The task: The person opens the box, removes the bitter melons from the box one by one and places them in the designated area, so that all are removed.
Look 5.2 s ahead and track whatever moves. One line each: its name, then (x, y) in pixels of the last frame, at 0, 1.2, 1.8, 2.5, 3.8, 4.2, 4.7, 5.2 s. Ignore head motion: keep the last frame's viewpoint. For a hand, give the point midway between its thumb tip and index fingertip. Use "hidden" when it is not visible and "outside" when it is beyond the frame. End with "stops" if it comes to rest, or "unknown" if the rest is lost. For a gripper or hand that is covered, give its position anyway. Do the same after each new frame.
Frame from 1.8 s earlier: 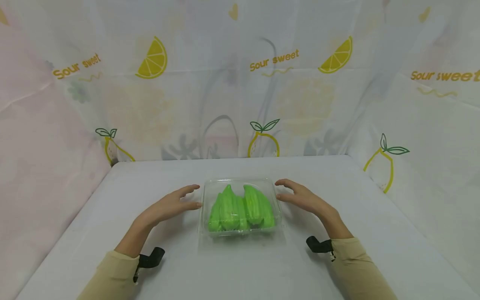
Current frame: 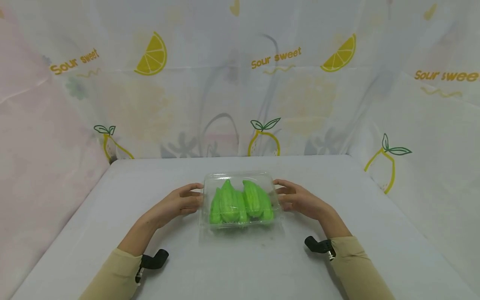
right hand: (271, 191) (270, 196) (270, 197) (270, 200) (271, 203) (271, 204) stops

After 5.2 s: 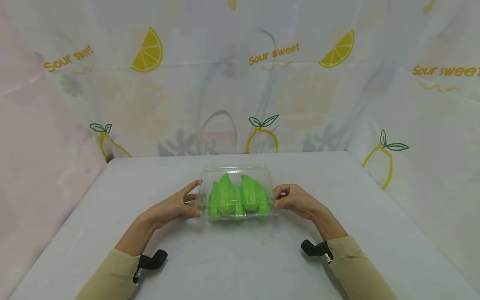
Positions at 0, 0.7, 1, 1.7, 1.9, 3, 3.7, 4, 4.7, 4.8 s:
left hand: (196, 196) (196, 196) (196, 195) (197, 197) (197, 198) (196, 205) stops

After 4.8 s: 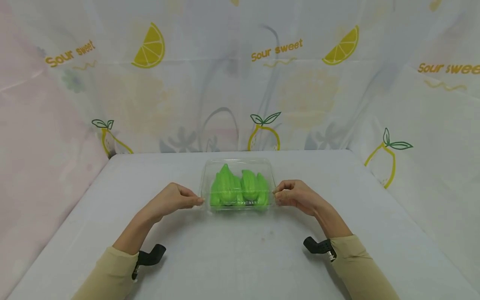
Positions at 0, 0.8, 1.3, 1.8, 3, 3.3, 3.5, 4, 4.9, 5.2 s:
left hand: (198, 202) (197, 203) (195, 201) (195, 194) (197, 186) (197, 186) (197, 186) (198, 186) (198, 191) (199, 191)
right hand: (271, 196) (273, 196) (273, 185) (273, 189) (277, 173) (277, 169) (276, 168) (275, 162) (269, 149) (268, 151)

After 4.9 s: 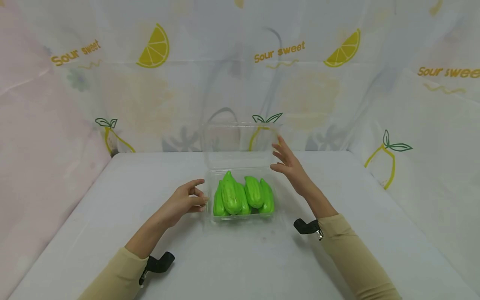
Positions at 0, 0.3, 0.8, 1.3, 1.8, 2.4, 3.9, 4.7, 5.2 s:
left hand: (201, 190) (202, 190) (201, 191) (201, 192) (201, 193) (202, 194) (203, 194) (204, 196) (204, 201)
right hand: (272, 150) (270, 152) (269, 154) (266, 160) (267, 165) (267, 167) (275, 167) (266, 173) (254, 184)

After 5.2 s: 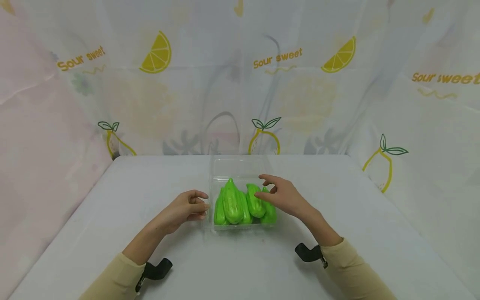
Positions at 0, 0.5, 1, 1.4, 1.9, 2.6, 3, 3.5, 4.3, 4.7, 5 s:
green bitter melon: (255, 201) (254, 201) (254, 202) (254, 200) (254, 191) (267, 173) (278, 170) (282, 174) (280, 178) stops
right hand: (253, 186) (243, 197) (244, 202) (246, 201) (248, 192) (263, 174) (275, 170) (280, 175) stops

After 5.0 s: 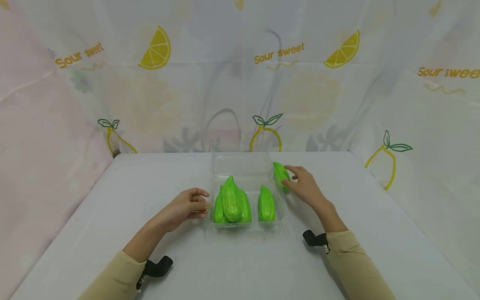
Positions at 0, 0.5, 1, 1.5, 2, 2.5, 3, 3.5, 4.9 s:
green bitter melon: (232, 200) (232, 200) (232, 200) (232, 200) (232, 200) (232, 199) (232, 197) (236, 188) (288, 162)
right hand: (280, 173) (276, 170) (257, 175) (235, 190) (221, 203) (225, 204) (231, 203) (237, 195) (287, 163)

